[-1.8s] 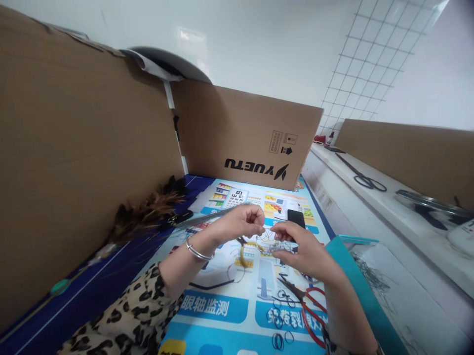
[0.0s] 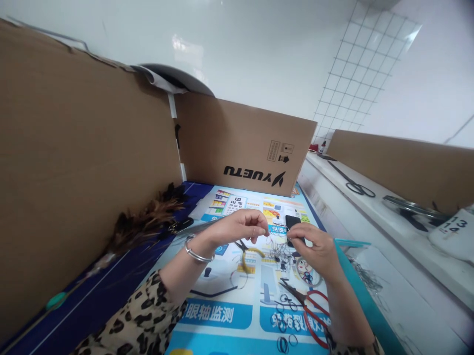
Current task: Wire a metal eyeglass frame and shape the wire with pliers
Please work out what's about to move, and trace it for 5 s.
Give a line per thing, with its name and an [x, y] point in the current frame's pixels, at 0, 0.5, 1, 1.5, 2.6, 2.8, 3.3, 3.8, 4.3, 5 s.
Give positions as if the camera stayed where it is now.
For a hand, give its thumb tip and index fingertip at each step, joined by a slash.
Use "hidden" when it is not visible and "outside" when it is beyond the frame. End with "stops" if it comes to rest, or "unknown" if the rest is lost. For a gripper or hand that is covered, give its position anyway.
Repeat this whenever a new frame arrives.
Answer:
bunch of thin silver wire loops: [277, 246] [281, 242] [281, 238] [280, 234] [251, 255] [241, 265] [239, 272] stops
left hand: [265, 232]/[268, 232] [271, 235]/[269, 230] [269, 231]/[270, 229] [272, 236]/[271, 223] [241, 249]/[239, 251] [230, 256]/[229, 264] [232, 263]/[231, 271] [233, 265]/[228, 275] [231, 261]/[228, 271] [232, 266]/[230, 273]
right hand: [294, 237]/[288, 239] [296, 235]/[291, 237] [298, 234]/[294, 235] [296, 232]/[291, 232] [268, 248]/[262, 249] [257, 260]/[251, 261] [253, 273]/[246, 270] [252, 271]/[249, 263] [252, 267]/[251, 271] [249, 271]/[248, 278]

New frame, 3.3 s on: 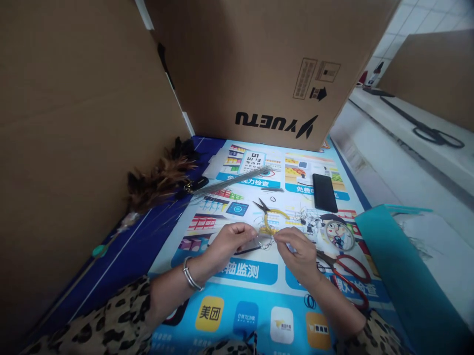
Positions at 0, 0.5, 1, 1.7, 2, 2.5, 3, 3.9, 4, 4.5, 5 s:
left hand: [257, 231]/[256, 237] [258, 233]/[253, 242] [255, 229]/[252, 239] [256, 234]/[255, 241] [256, 233]/[255, 239] [257, 237]/[257, 232] [258, 236]/[258, 235] [262, 247]/[262, 236] [262, 245]/[261, 235] stops
right hand: [281, 242]/[273, 240] [279, 240]/[276, 231] [280, 236]/[278, 239] [276, 240]/[276, 246] [278, 239]/[278, 248] [277, 240]/[280, 250] stops

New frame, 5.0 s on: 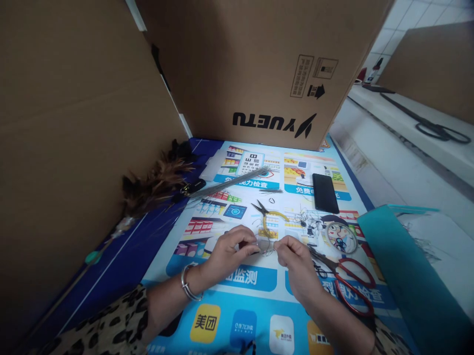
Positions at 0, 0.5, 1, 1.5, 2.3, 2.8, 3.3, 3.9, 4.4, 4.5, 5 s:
left hand: [258, 247]/[256, 247] [252, 239]/[256, 238] [251, 237]/[262, 235] [252, 238]/[262, 237] [253, 239]/[262, 240] [253, 240]/[262, 239] [253, 240]/[260, 240] [254, 238]/[259, 243] [251, 234]/[251, 243] [251, 235]/[251, 243] [256, 242]/[257, 243]

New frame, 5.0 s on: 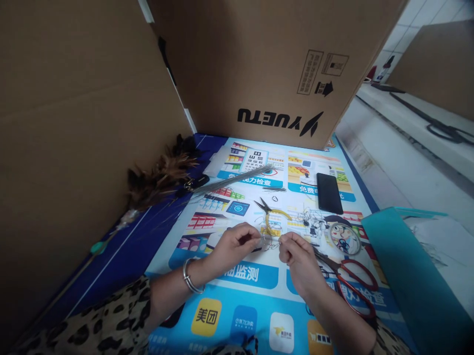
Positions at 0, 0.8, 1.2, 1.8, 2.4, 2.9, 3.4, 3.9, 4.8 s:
left hand: [259, 239]/[259, 240] [255, 231]/[261, 230] [251, 226]/[262, 227] [251, 225]/[261, 228] [253, 228]/[260, 228] [261, 244]/[261, 229] [262, 245]/[262, 229] [262, 246]/[261, 229] [263, 249]/[266, 228]

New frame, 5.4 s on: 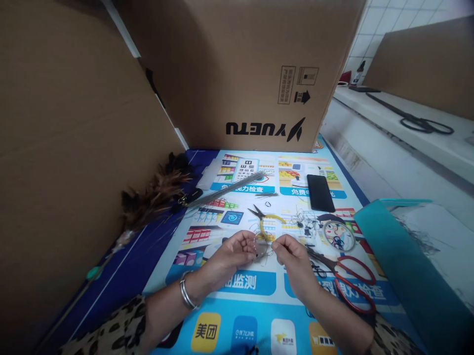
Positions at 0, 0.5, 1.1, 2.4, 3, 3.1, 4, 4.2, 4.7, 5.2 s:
bunch of thin silver wire loops: [261, 247] [263, 247] [262, 247] [261, 246] [261, 246] [260, 246] [261, 253] [257, 255] [254, 259] [252, 256]
left hand: [256, 256]/[256, 240] [257, 256]/[255, 242] [256, 256]/[255, 241] [255, 256]/[255, 242] [255, 256]/[254, 242] [255, 256]/[254, 242] [249, 242]/[251, 246] [249, 242]/[248, 247] [251, 251]/[249, 255] [248, 251]/[245, 255]
right hand: [275, 242]/[278, 253] [275, 242]/[278, 253] [275, 242]/[278, 252] [275, 242]/[276, 250] [274, 241]/[275, 249] [274, 241]/[275, 249] [273, 245]/[276, 253] [269, 250]/[273, 259] [265, 256]/[269, 265] [264, 257]/[264, 267]

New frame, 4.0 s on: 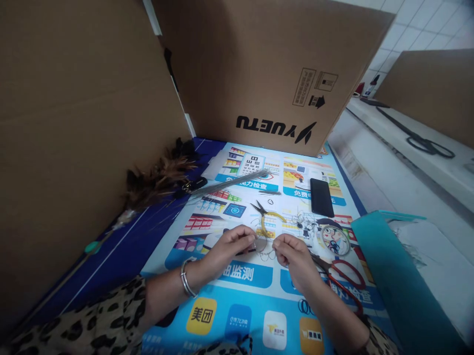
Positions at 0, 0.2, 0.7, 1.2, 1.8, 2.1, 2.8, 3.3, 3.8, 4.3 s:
bunch of thin silver wire loops: [264, 248] [260, 249] [257, 252] [255, 249] [232, 230] [233, 233] [232, 234] [233, 233] [233, 235] [234, 238]
left hand: [254, 236]/[255, 240] [254, 235]/[252, 241] [255, 244]/[251, 248] [252, 244]/[249, 248] [236, 224]/[233, 229] [236, 225]/[235, 230] [232, 225]/[229, 231] [231, 224]/[229, 228] [229, 228]/[231, 231] [228, 231]/[232, 234]
right hand: [276, 241]/[277, 250] [272, 246]/[274, 255] [268, 251]/[270, 260] [266, 251]/[265, 262] [267, 232]/[262, 233] [261, 227]/[260, 229] [259, 221]/[259, 224] [262, 222]/[259, 226] [241, 209]/[243, 210] [237, 206]/[236, 207]

